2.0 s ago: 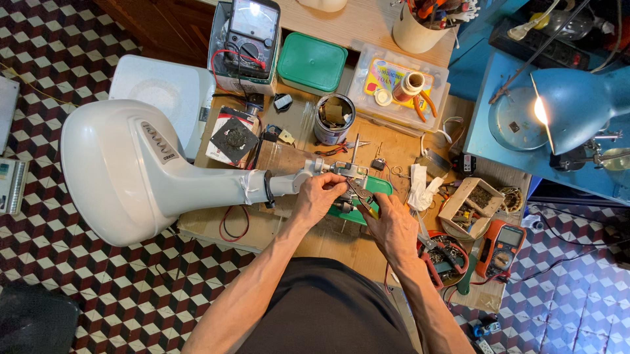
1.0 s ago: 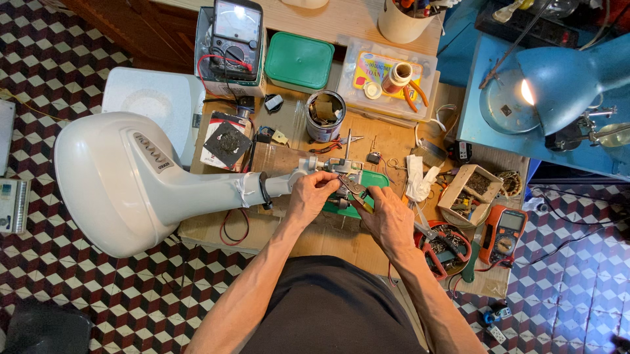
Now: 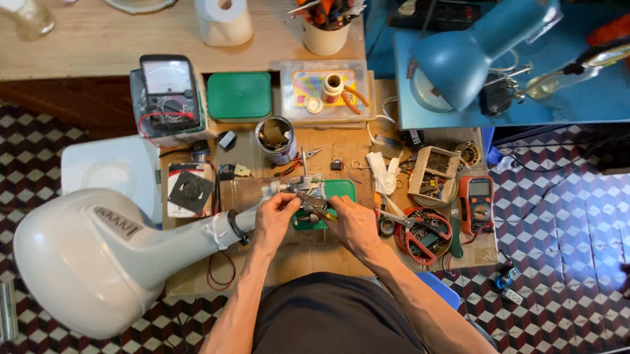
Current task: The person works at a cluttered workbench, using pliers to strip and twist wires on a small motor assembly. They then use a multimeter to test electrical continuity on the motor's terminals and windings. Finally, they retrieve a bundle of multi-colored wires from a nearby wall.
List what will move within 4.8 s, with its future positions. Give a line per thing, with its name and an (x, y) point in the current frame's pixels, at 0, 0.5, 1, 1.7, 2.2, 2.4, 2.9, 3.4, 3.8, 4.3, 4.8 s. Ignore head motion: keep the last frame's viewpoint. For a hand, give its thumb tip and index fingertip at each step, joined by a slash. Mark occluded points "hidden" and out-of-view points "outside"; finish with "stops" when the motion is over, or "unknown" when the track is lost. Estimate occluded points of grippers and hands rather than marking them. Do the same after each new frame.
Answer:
yellow-handled wire stripper pliers: (320, 210) (321, 209) (323, 210) (322, 201) (399, 179) (385, 210) (359, 218) (361, 213) stops
thin motor lead wires: (301, 197) (302, 193) (300, 196) (306, 193) (301, 193) (299, 195) (300, 199) (289, 198) (293, 197) stops
left hand: (298, 201)/(299, 198) (299, 200)/(299, 194) (292, 201)/(293, 197) (299, 195)/(299, 193) (287, 192)/(292, 191) (285, 194)/(290, 192) (289, 202)/(291, 198) (281, 203)/(287, 200) (284, 197)/(289, 197) stops
right hand: (321, 216)/(331, 205) (321, 215)/(334, 203) (321, 216)/(334, 205) (332, 214)/(337, 202) (398, 184)/(403, 185) (379, 217)/(388, 228) (354, 219)/(359, 216) (290, 201)/(292, 198) (299, 201)/(298, 201) stops

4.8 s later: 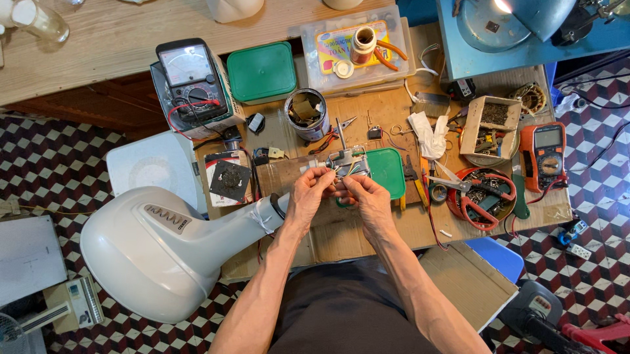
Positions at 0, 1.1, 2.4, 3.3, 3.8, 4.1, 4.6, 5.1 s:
crumpled white tissue: (429, 135) (429, 135) (429, 135) (429, 135) (429, 135) (426, 135) (422, 141) (434, 200)
left hand: (332, 174)/(332, 174) (333, 174)/(335, 173) (329, 173)/(334, 176) (322, 174)/(331, 172) (333, 172)/(333, 167) (310, 171)/(313, 165) (348, 178)/(358, 172) (415, 208)/(422, 194)
right hand: (348, 179)/(343, 181) (350, 177)/(347, 180) (360, 177)/(356, 179) (411, 197)/(404, 197) (437, 180)/(431, 181) (435, 140)/(446, 133) (433, 136)/(437, 134) (439, 215)/(437, 203)

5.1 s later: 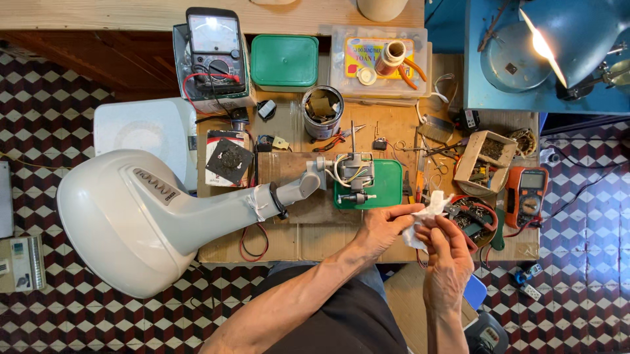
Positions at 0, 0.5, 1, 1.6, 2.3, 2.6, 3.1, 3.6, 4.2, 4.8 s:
yellow-handled wire stripper pliers: (408, 192) (408, 192) (408, 192) (408, 192) (408, 192) (408, 192) (408, 192) (408, 192) (409, 195) (401, 222)
crumpled white tissue: (426, 216) (382, 212) (430, 180) (430, 164) stops
left hand: (412, 219)/(420, 207) (390, 255)/(401, 232) (345, 195)/(343, 184) (334, 181)/(330, 174) (327, 160)/(330, 160) (352, 194)/(354, 187) (342, 179)/(345, 178) stops
right hand: (437, 229)/(436, 217) (402, 230)/(393, 222) (441, 186)/(450, 176) (391, 209)/(394, 202) (376, 227)/(374, 219) (404, 221)/(405, 216) (443, 206)/(454, 192) (402, 206)/(423, 194) (401, 205)/(420, 196) (395, 227)/(387, 209)

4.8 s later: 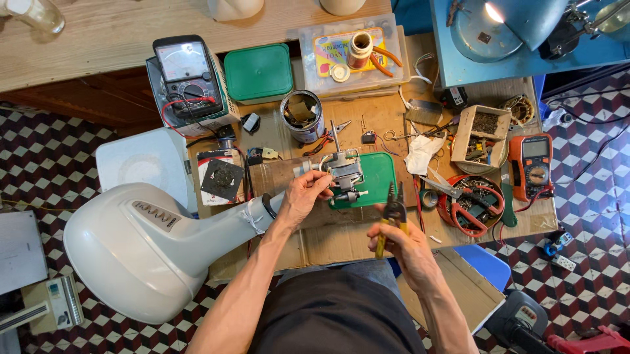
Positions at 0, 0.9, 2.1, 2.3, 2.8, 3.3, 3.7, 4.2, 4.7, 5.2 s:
yellow-handled wire stripper pliers: (393, 217) (347, 194) (353, 198) (353, 199) (356, 195) (412, 151) (372, 182) (352, 192) stops
right hand: (386, 223)/(378, 206) (347, 211)/(358, 186) (353, 215)/(359, 190) (353, 214)/(359, 192) (359, 204)/(361, 193) (398, 159)/(397, 163) (360, 188)/(357, 190) (350, 203)/(360, 191) (346, 201)/(359, 185) (345, 202)/(357, 184)

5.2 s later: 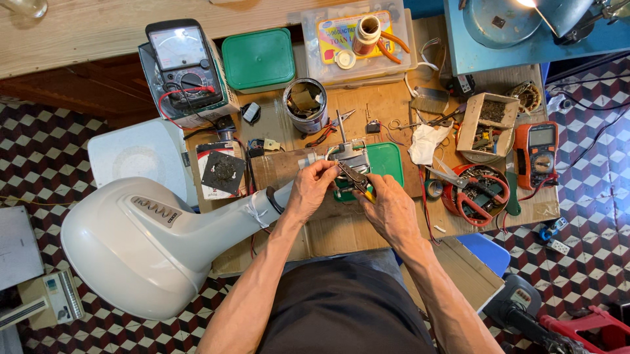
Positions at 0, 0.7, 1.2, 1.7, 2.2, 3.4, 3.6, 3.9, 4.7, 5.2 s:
yellow-handled wire stripper pliers: (361, 185) (363, 186) (363, 183) (430, 151) (372, 154) (362, 182) (362, 181) (361, 182) (428, 149) (366, 168)
right hand: (356, 195)/(367, 177) (357, 195)/(368, 180) (371, 193)/(374, 185) (420, 163)/(418, 166) (354, 164)/(358, 160) (356, 189)/(373, 179) (355, 188)/(373, 179) (357, 189)/(372, 180) (423, 151)/(417, 156) (349, 177)/(352, 174)

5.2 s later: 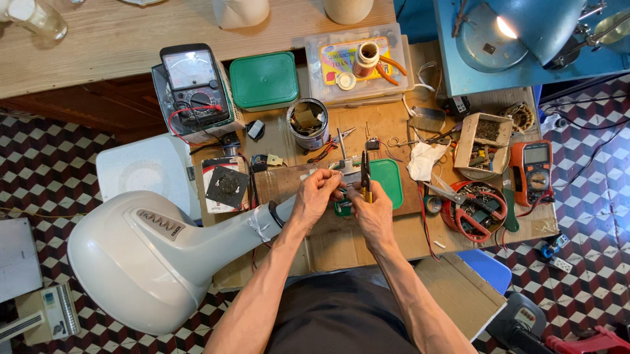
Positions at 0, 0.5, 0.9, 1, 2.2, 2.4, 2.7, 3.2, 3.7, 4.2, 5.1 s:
yellow-handled wire stripper pliers: (366, 183) (379, 171) (364, 197) (364, 197) (366, 199) (366, 198) (367, 197) (365, 196) (365, 197) (366, 197) (373, 191)
right hand: (350, 192)/(352, 189) (368, 179)/(371, 177) (358, 204)/(371, 194) (358, 205)/(373, 194) (361, 206)/(376, 193) (359, 205)/(375, 193) (359, 204)/(374, 194) (358, 202)/(375, 193) (356, 203)/(375, 195) (358, 204)/(374, 191) (381, 196)/(380, 188)

